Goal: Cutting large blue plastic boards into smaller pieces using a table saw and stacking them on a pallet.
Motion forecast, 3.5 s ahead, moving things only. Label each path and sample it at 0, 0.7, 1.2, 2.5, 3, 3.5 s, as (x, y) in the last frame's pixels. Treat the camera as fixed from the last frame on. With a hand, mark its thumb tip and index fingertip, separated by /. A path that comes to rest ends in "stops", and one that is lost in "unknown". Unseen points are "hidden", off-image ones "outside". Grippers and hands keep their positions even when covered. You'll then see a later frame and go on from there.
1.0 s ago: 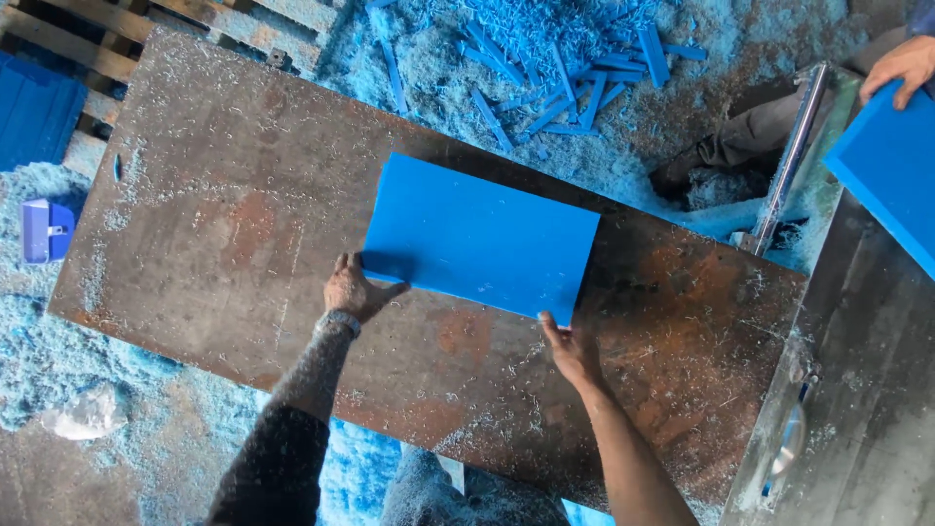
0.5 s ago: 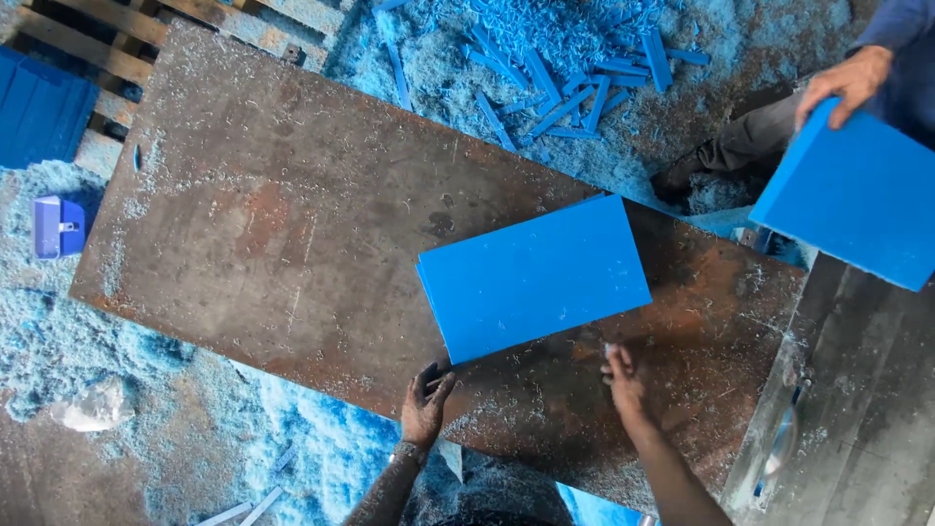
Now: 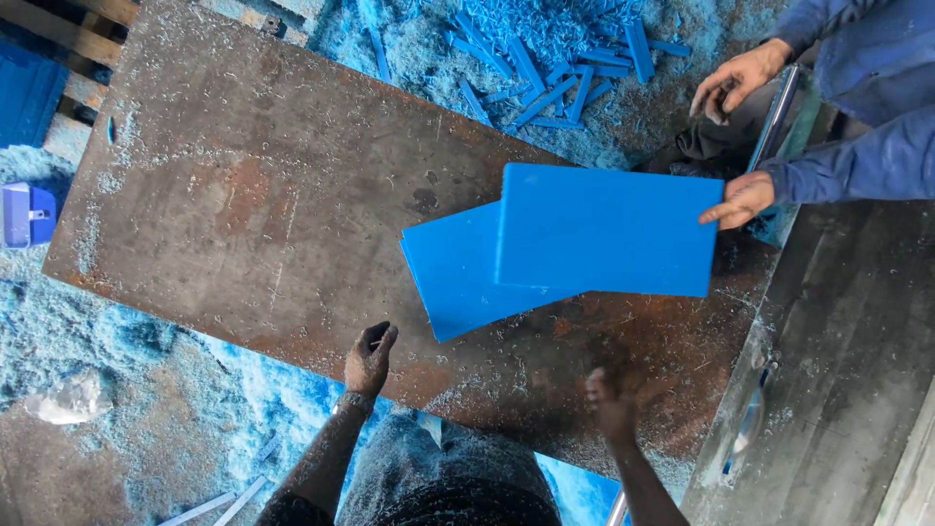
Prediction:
stack of cut blue plastic boards: (482, 272) (469, 262) (311, 420) outside outside outside
left hand: (393, 331)/(387, 328) (436, 287)/(404, 287) (336, 407)/(325, 412) outside outside outside
right hand: (602, 376)/(594, 378) (572, 221)/(610, 225) (462, 328)/(509, 313) unknown

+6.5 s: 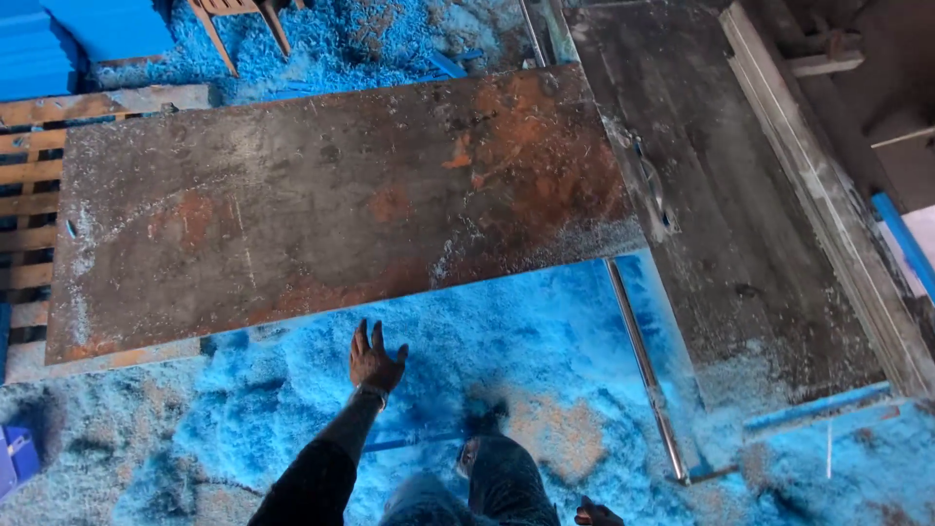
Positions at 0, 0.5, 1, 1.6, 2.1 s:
left hand: (406, 347)/(377, 321) (401, 287)/(360, 265) (397, 244)/(358, 224) (389, 225)/(357, 211) (362, 192)/(337, 190)

